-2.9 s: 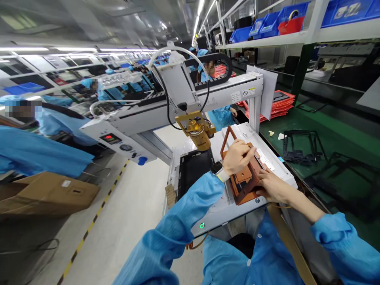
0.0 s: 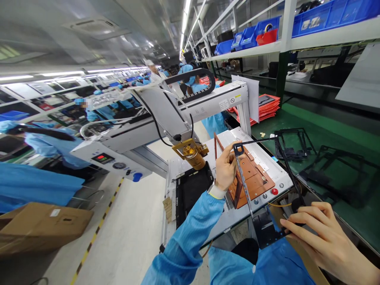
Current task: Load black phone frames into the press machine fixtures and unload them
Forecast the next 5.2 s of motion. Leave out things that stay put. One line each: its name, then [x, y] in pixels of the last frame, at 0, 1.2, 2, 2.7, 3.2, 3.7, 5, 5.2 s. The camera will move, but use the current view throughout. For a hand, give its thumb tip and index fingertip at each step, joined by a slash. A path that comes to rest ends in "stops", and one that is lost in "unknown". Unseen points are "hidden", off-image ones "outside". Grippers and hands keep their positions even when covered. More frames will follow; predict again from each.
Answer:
black plastic phone frame: [266, 188] [270, 176] [274, 177] outside hidden hidden hidden hidden
black plastic phone frame: hidden hidden hidden [357, 172] [350, 175] hidden [242, 161] [242, 164]
orange hinged fixture lid: [224, 166] [224, 166] [224, 166] [224, 166] [224, 166] [214, 153] [217, 155] [216, 156]
left hand: [245, 156]/[239, 143] [241, 154]/[240, 141] [243, 155]/[240, 143] [251, 181]/[258, 181] [237, 183]/[245, 182] [220, 192]/[226, 190] [212, 196]/[218, 197] [210, 198]/[217, 198]
right hand: [293, 228]/[282, 221] [294, 210]/[280, 208] [297, 212]/[283, 211] outside [329, 190]/[327, 187] unknown

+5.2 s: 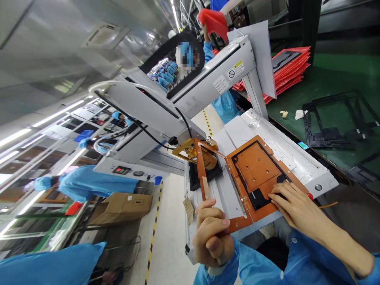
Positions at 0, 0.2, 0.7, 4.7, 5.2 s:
black plastic phone frame: [258, 174] [259, 175] [254, 181] stops
orange hinged fixture lid: [211, 176] [212, 181] [229, 173] [250, 181] [250, 181]
bunch of black plastic frames: hidden hidden hidden [335, 154] [311, 166]
left hand: [211, 241]/[226, 226] [210, 241]/[225, 225] [263, 224]/[264, 211] [315, 150]/[318, 162] [311, 183]/[298, 178]
right hand: [278, 200]/[270, 198] [281, 209]/[271, 195] [293, 214]/[284, 198] unknown

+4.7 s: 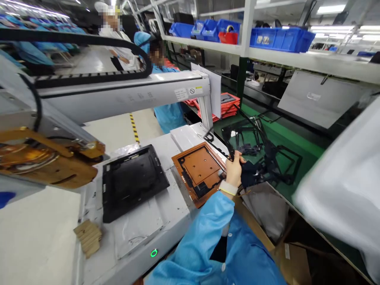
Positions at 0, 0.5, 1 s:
bunch of black plastic frames: [246, 150] [236, 151] [238, 161]
left hand: [239, 148]/[240, 156] [235, 155]/[230, 162] [236, 161]/[231, 167]

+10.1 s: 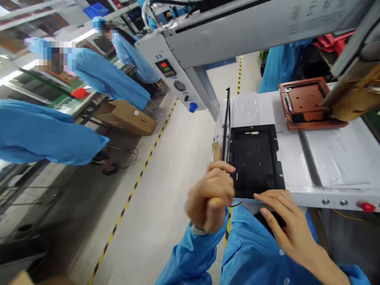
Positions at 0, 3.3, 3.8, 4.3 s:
black hinged fixture lid: [227, 135] hidden [239, 142] [251, 158]
white wiping cloth: hidden [236, 148] [236, 178] [337, 224]
right hand: [264, 209]/[255, 195] [228, 141]/[235, 143] [226, 166]/[237, 171] [340, 208]/[334, 214]

